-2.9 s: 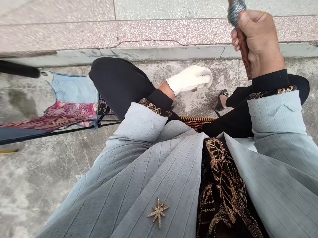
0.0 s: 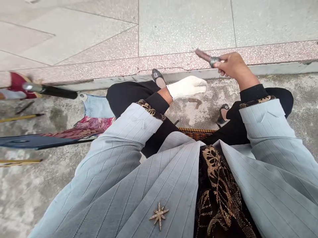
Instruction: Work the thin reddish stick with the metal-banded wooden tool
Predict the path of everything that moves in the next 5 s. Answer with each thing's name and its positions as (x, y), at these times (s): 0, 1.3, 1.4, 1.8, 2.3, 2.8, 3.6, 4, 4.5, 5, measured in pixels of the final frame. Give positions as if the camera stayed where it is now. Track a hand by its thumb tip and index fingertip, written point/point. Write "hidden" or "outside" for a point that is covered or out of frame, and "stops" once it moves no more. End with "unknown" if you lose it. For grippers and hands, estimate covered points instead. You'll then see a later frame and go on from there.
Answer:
thin reddish stick with wire coil: (226, 68) (216, 99) (227, 79) (225, 72) (228, 56) (226, 79) (222, 67) (223, 94) (230, 64) (224, 90)
bent tan wooden tool with metal band: (194, 100) (190, 101) (190, 101) (181, 101) (187, 91) (191, 96) (194, 97) (191, 97) (187, 97) (184, 97)
left hand: (206, 90)/(202, 94) (203, 94)/(201, 96) (203, 85)/(202, 90) (203, 91)/(202, 94) (202, 79)/(202, 84) (205, 90)/(202, 94) (205, 87)/(204, 92) (204, 91)/(202, 94) (206, 92)/(205, 95) (200, 79)/(200, 82)
right hand: (211, 66)/(215, 68) (212, 104)/(212, 105) (214, 81)/(214, 86) (213, 69)/(216, 73) (221, 59)/(223, 65) (208, 79)/(215, 79) (212, 60)/(217, 67) (214, 102)/(215, 103) (218, 60)/(221, 64) (214, 96)/(214, 96)

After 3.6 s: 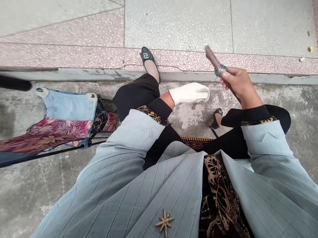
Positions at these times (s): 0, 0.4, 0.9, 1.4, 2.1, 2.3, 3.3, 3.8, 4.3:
thin reddish stick with wire coil: (227, 78) (223, 104) (233, 75) (228, 103) (233, 91) (235, 87) (236, 83) (230, 87) (230, 85)
bent tan wooden tool with metal band: (194, 105) (191, 105) (187, 104) (183, 104) hidden hidden (190, 105) (197, 109) (191, 106)
left hand: (207, 97)/(205, 101) (206, 100)/(203, 102) (208, 102)/(206, 105) (202, 87)/(202, 90) (206, 96)/(204, 99) unknown
right hand: (218, 70)/(220, 77) (215, 112)/(215, 112) (222, 69)/(224, 73) (218, 107)/(216, 106) unknown

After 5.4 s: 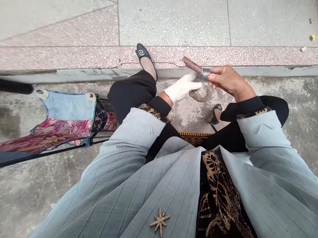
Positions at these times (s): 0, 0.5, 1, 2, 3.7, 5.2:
thin reddish stick with wire coil: (215, 79) (198, 85) (185, 84) (195, 117) hidden (195, 118)
bent tan wooden tool with metal band: (200, 98) (186, 98) (189, 99) (202, 107) (208, 93) (210, 92)
left hand: (207, 78)/(200, 78) (188, 61)/(191, 76) (164, 60)/(178, 75) (193, 90)/(192, 95) unknown
right hand: (203, 76)/(204, 80) (195, 82)/(191, 74) (184, 107)/(184, 102) (186, 100)/(192, 100) (201, 93)/(201, 95) (207, 93)/(207, 90)

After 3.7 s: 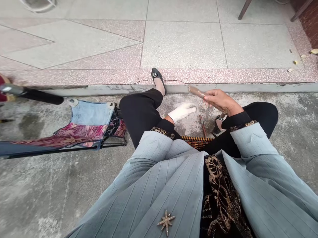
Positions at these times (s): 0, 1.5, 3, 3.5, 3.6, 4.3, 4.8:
thin reddish stick with wire coil: hidden (198, 124) (197, 113) stops
bent tan wooden tool with metal band: (209, 100) (211, 102) (205, 93) (203, 115) (204, 97) (204, 116) (209, 90)
right hand: (203, 100)/(203, 101) (209, 102)/(208, 100) (200, 96)/(200, 97) (204, 120)/(201, 121) (200, 103)/(200, 104) (205, 118)/(205, 119) (205, 92)/(205, 93)

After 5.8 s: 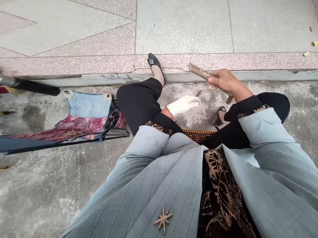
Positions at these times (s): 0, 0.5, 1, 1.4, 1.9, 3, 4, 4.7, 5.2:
thin reddish stick with wire coil: (197, 97) (193, 99) (195, 93) (194, 91) (190, 91) hidden (187, 90) (179, 90) (180, 93)
bent tan wooden tool with metal band: (213, 79) (208, 106) (212, 81) (211, 98) (219, 71) (211, 86) (212, 102) (214, 101) (213, 92)
left hand: (201, 104)/(198, 108) (194, 99)/(194, 102) (200, 99)/(198, 103) (196, 99)/(196, 102) (197, 99)/(196, 102) unknown
right hand: (207, 80)/(206, 81) (207, 110)/(208, 111) (205, 85)/(206, 88) (208, 102)/(208, 102) (211, 71)/(213, 77) (206, 92)/(206, 93) (208, 109)/(208, 109) (210, 105)/(212, 105) (206, 98)/(208, 99)

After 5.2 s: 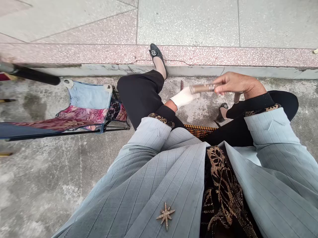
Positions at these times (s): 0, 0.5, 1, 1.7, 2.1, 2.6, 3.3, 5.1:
thin reddish stick with wire coil: (182, 87) (182, 90) (178, 89) (172, 94) (172, 93) (173, 94) (173, 94) (176, 98)
bent tan wooden tool with metal band: (217, 87) (213, 90) (224, 70) (215, 99) (214, 89) (214, 89) (220, 82) (219, 83)
right hand: (209, 93)/(211, 95) (210, 94)/(212, 94) (220, 70)/(220, 73) (212, 103)/(212, 103) (210, 95)/(211, 95) (210, 93)/(213, 93) (211, 83)/(215, 87) (215, 88)/(215, 89)

